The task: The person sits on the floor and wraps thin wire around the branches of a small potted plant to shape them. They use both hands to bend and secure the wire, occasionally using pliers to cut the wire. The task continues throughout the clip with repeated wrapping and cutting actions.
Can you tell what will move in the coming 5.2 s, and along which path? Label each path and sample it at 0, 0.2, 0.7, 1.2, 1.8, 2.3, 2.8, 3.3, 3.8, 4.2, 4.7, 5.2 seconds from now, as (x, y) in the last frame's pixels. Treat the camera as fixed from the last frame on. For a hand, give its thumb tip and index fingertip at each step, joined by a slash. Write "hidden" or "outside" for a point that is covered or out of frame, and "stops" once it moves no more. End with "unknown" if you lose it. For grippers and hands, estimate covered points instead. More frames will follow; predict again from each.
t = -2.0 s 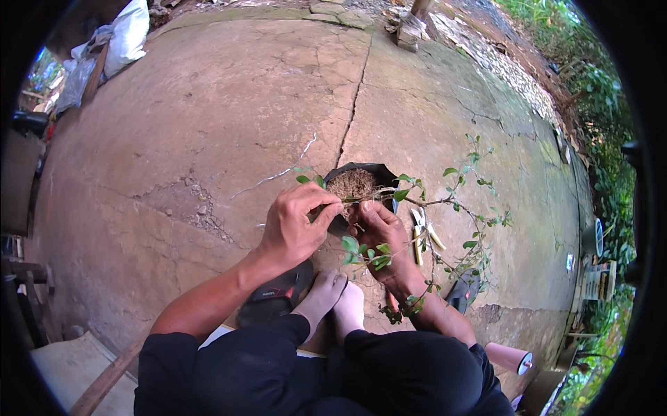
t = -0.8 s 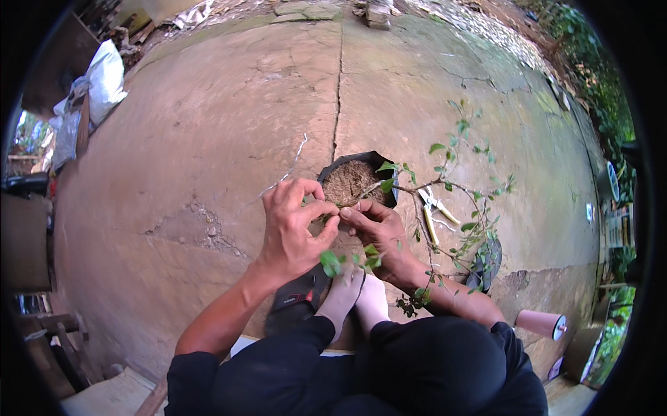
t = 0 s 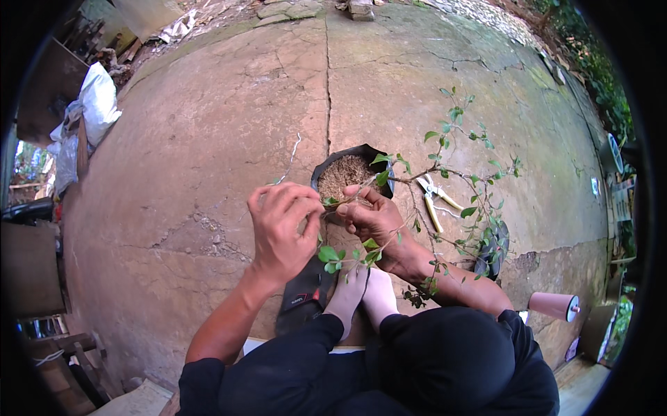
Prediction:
left hand: (322, 215)/(320, 208) (322, 219)/(321, 209) (324, 226)/(322, 217) (337, 238)/(328, 221) (330, 209)/(328, 212) (334, 207)/(335, 203) (323, 204)/(321, 201) (322, 211)/(321, 207) (323, 214)/(319, 214) (324, 211)/(320, 209) (315, 200)/(312, 194) (321, 209)/(324, 203)
right hand: (344, 209)/(345, 192) (347, 206)/(347, 189) (338, 213)/(344, 193) (345, 214)/(345, 195) (345, 214)/(348, 200) (342, 214)/(341, 209) (340, 212)/(335, 211) (337, 212)/(334, 213) (333, 216)/(334, 218) (336, 213)/(335, 218) (337, 213)/(333, 210) (335, 207)/(333, 213)

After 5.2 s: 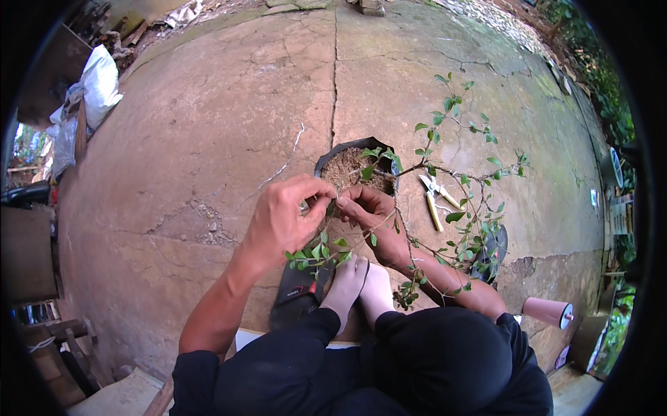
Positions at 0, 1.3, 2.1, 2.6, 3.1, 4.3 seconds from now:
left hand: (326, 200)/(330, 193) (331, 208)/(334, 189) (329, 216)/(337, 185) (328, 217)/(335, 188) (331, 210)/(336, 181) (331, 210)/(338, 197)
right hand: (340, 198)/(337, 204) (347, 198)/(344, 197) (340, 206)/(334, 201) (339, 208)/(342, 205) (344, 208)/(344, 203) (338, 216)/(341, 212)

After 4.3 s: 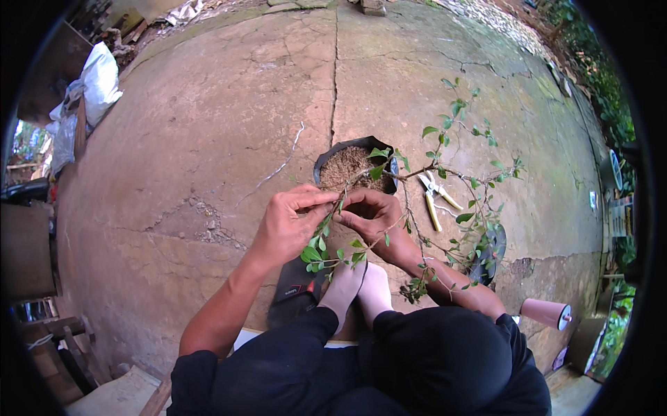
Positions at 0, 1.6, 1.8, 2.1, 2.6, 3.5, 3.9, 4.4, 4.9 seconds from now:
left hand: (330, 208)/(337, 195) (339, 211)/(340, 199) (338, 214)/(339, 200) (333, 210)/(335, 201) (341, 214)/(341, 208) (334, 221)/(336, 204) (337, 228)/(340, 215) stops
right hand: (337, 215)/(340, 210) (339, 218)/(337, 218) (340, 214)/(340, 214) (346, 217)/(338, 212) (342, 218)/(342, 201) (343, 204)/(338, 203) (341, 196)/(339, 200) (344, 192)/(342, 201) (350, 188)/(348, 203)

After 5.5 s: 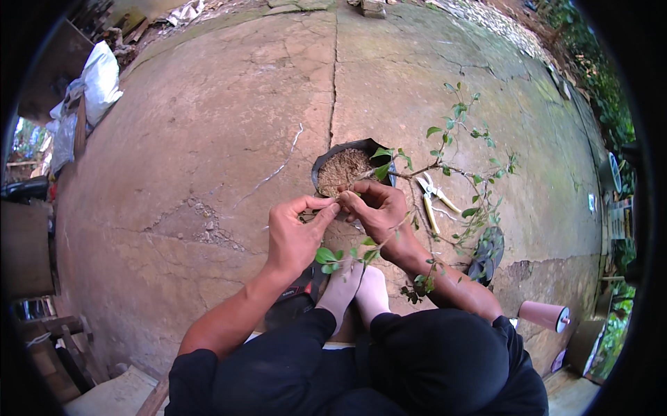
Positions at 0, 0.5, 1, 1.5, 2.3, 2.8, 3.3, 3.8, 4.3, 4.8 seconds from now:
left hand: (334, 211)/(332, 206) (333, 204)/(337, 207) (325, 199)/(332, 208) (328, 208)/(339, 211) (329, 214)/(332, 208) (339, 206)/(342, 207) (350, 208)/(352, 203) (354, 211)/(359, 210) (350, 209)/(356, 212) (357, 211)/(356, 211)
right hand: (344, 195)/(340, 198) (344, 198)/(344, 205) (342, 204)/(341, 207) (338, 216)/(335, 208) (336, 217)/(339, 213) (340, 217)/(344, 209) (342, 217)/(344, 213) (348, 223)/(350, 217) (350, 224)/(358, 224) (352, 222)/(362, 223)

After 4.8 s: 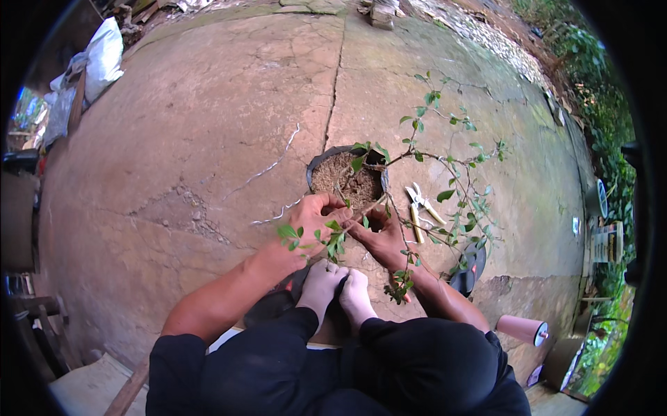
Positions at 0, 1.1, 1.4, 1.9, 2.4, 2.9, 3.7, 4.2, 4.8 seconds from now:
small leafy plant in black pot: (354, 182) (363, 182) (366, 180) (356, 178) (348, 181) (344, 178) (341, 171) (353, 178) (358, 186)
left hand: (349, 212)/(348, 212) (332, 196)/(331, 199) (321, 166)/(316, 161) (353, 212)/(349, 195) (334, 224)/(320, 211) (332, 203)/(326, 203) (303, 190)/(309, 190) (312, 169)/(319, 168) (324, 168)/(335, 175)
right hand: (344, 222)/(352, 225) (349, 227)/(347, 228) (372, 206)/(369, 200) (377, 200)/(381, 177) (392, 170)/(391, 162) (377, 190)/(374, 178) (382, 164)/(372, 161) (394, 199)/(380, 199) (399, 189)/(389, 188)

